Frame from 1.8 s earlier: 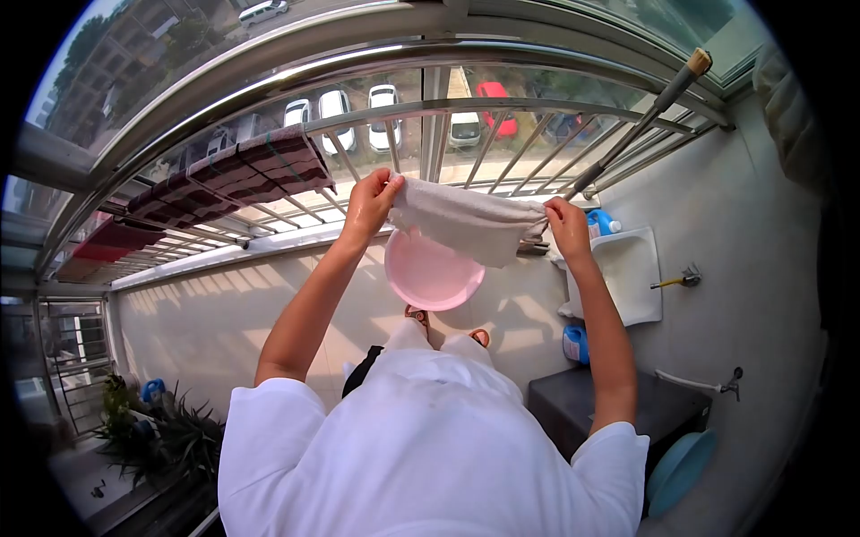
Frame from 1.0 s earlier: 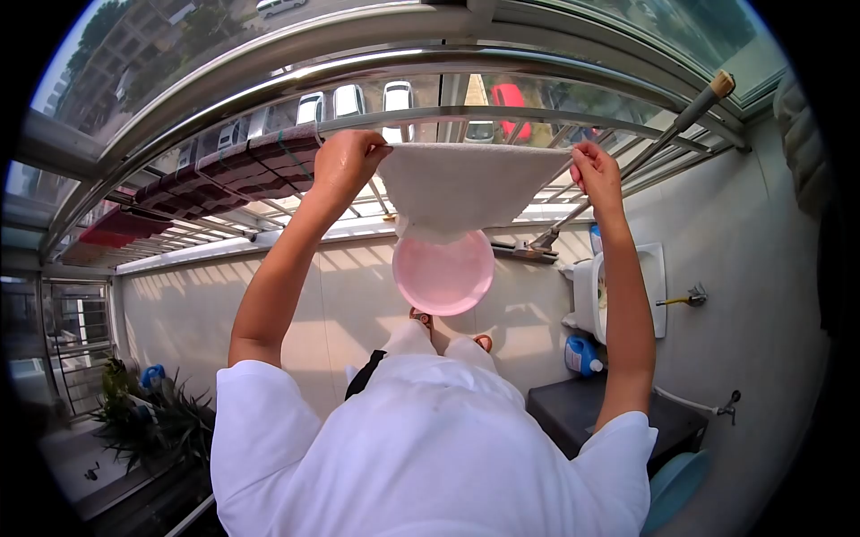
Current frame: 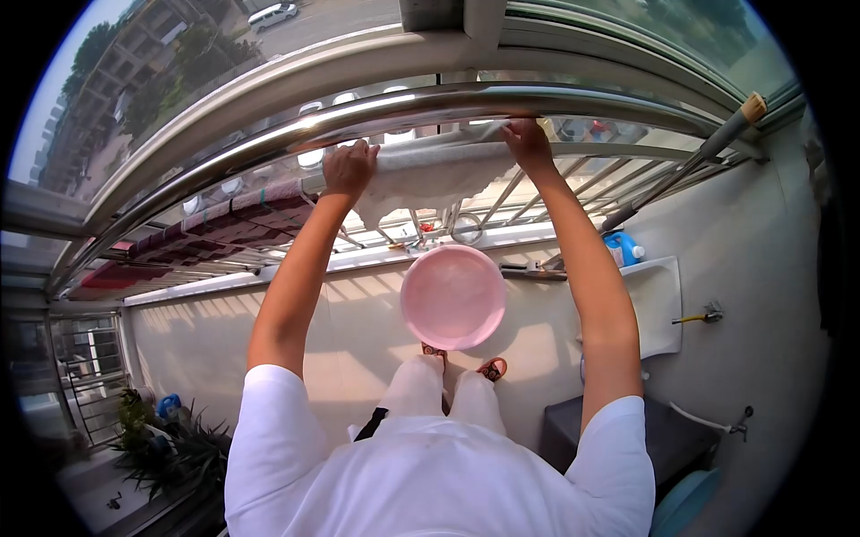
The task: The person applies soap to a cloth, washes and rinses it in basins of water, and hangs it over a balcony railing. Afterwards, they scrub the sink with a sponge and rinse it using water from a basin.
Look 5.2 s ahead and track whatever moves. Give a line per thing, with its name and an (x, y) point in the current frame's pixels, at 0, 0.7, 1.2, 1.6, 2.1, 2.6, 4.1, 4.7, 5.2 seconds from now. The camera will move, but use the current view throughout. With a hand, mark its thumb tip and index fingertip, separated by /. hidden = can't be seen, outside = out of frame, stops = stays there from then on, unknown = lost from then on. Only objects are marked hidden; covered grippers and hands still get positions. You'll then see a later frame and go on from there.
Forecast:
long-handled sponge mop: (658, 191) (658, 191) (658, 191) (658, 191) (603, 239) (582, 334) (704, 222) stops
left hand: (377, 152)/(366, 152) (429, 166)/(400, 164) (420, 299)/(420, 278) (414, 295)/(397, 283) (412, 306)/(397, 295) (410, 359)/(402, 351) (499, 315)/(498, 313) (742, 310)/(747, 302) unknown
right hand: (507, 127)/(516, 112) (469, 165)/(474, 150) (511, 284)/(515, 274) (497, 305)/(505, 298) (581, 254)/(585, 252) (556, 342)/(559, 346) unknown

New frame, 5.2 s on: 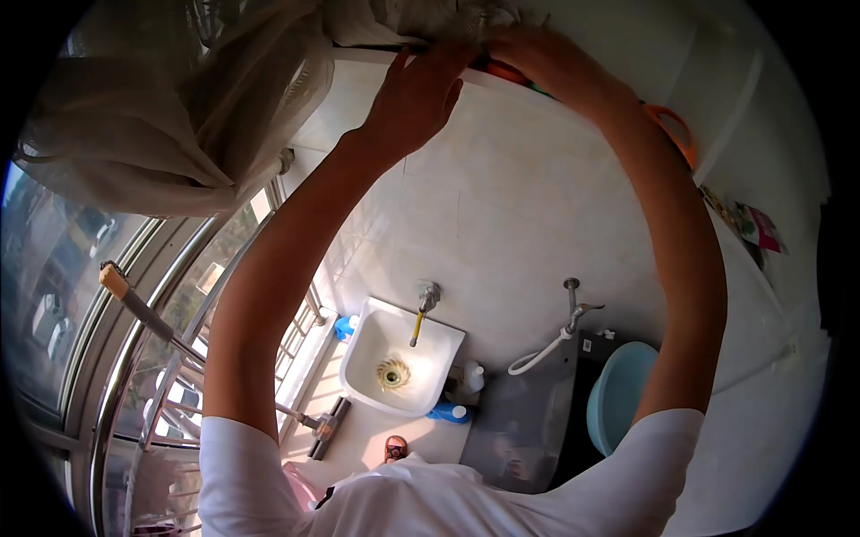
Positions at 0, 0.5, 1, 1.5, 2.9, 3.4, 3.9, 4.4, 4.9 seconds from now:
orange round drain cap: (504, 71) (418, 251) (405, 382) (392, 373) stops
left hand: (458, 83)/(474, 52) (412, 159)/(421, 130) (355, 433)/(352, 427) (364, 457)/(364, 455) (365, 457)/(365, 455) (368, 455)/(368, 452) (373, 452)/(374, 450) (369, 458)/(369, 457) (360, 472)/(359, 470)
right hand: (506, 56)/(493, 51) (432, 253)/(425, 238) (406, 380)/(408, 379) (394, 371)/(395, 371) (394, 379)/(398, 378) (392, 377)/(398, 376) (389, 379)/(394, 374) (386, 390)/(386, 373) (390, 392)/(390, 377)

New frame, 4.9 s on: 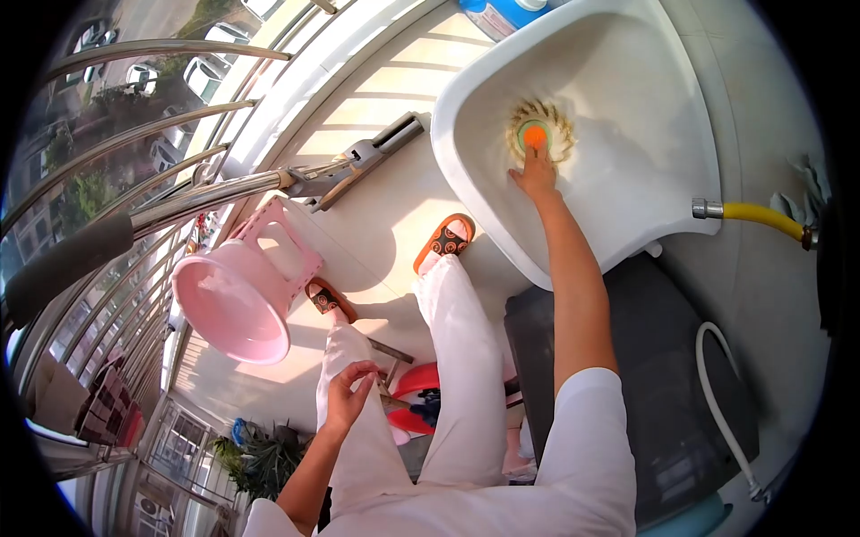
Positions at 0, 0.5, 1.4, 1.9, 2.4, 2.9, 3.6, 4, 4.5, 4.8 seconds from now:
pink plastic basin: (230, 307) (230, 307) (245, 319) (380, 374) (523, 327) (536, 320) (552, 301) (561, 307) (578, 213) (567, 201)
left hand: (374, 375)/(374, 365) (228, 358)/(221, 348) (203, 345)/(203, 344) (263, 374)/(261, 367) (408, 319)/(394, 313) (445, 304)/(430, 298) (490, 243)/(464, 245) (464, 240)/(453, 228) (545, 127)/(525, 114) (659, 71)/(620, 57)
right hand: (515, 173)/(534, 142) (420, 263)/(418, 244) (275, 307)/(285, 306) (494, 405)/(505, 403) (632, 347)/(637, 344) (634, 328)/(638, 330) (647, 317)/(653, 321) (668, 357)/(674, 352) (656, 286)/(655, 286) (639, 258)/(644, 247)

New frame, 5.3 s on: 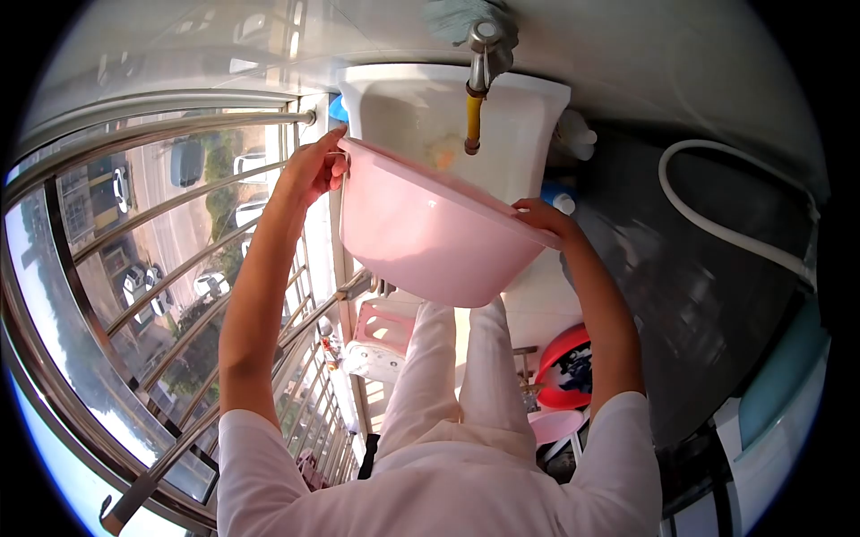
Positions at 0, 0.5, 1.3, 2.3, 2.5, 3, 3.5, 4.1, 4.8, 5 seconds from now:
pink plastic basin: (441, 226) (425, 236) (440, 163) (440, 163) (440, 163) (440, 163) (445, 166) (452, 208) (473, 286) (484, 276)
metal faucet with yellow spout: (484, 48) (484, 48) (486, 43) (506, 43) (506, 43) (486, 47) stops
left hand: (342, 128)/(340, 153) (316, 219)/(318, 225) (443, 143)/(450, 147) (469, 159)/(490, 162) (461, 135)/(476, 140) (371, 199)/(353, 169) (387, 180)/(370, 156) (349, 208)/(349, 203) (367, 260)/(371, 270) (356, 278)/(369, 280)
right hand: (511, 218)/(511, 209) (515, 205)/(518, 184) (469, 71)/(471, 33) (447, 120)/(437, 123) (452, 148)/(454, 146) (449, 161)/(494, 79) (482, 192)/(485, 179) (551, 218)/(563, 195) (595, 267)/(604, 272) (616, 281)/(623, 276)

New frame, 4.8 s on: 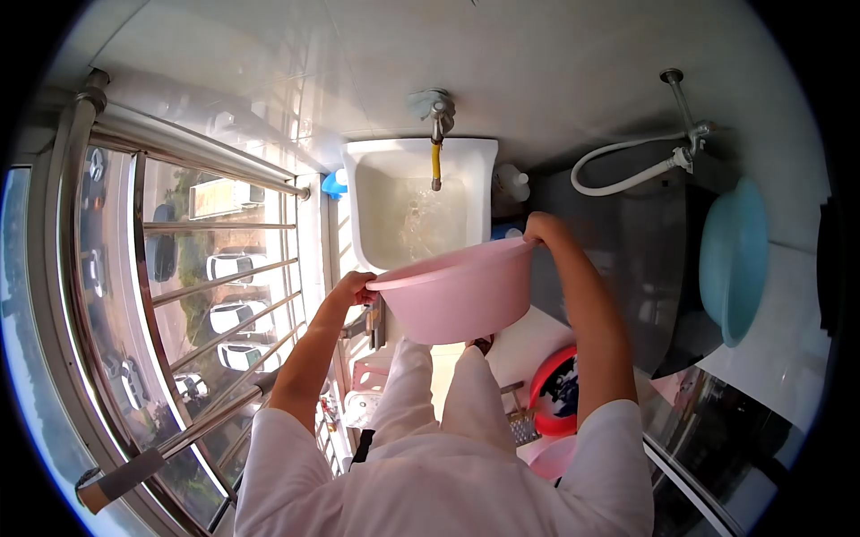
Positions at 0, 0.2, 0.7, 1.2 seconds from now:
pink plastic basin: (453, 290) (459, 275) (525, 318) (760, 301)
left hand: (372, 271)/(375, 279) (369, 270)/(378, 275) (432, 355)/(431, 341) (755, 360)/(751, 345)
right hand: (531, 235)/(538, 237) (547, 236)/(551, 234) (658, 336)/(667, 311) (709, 464)/(725, 452)

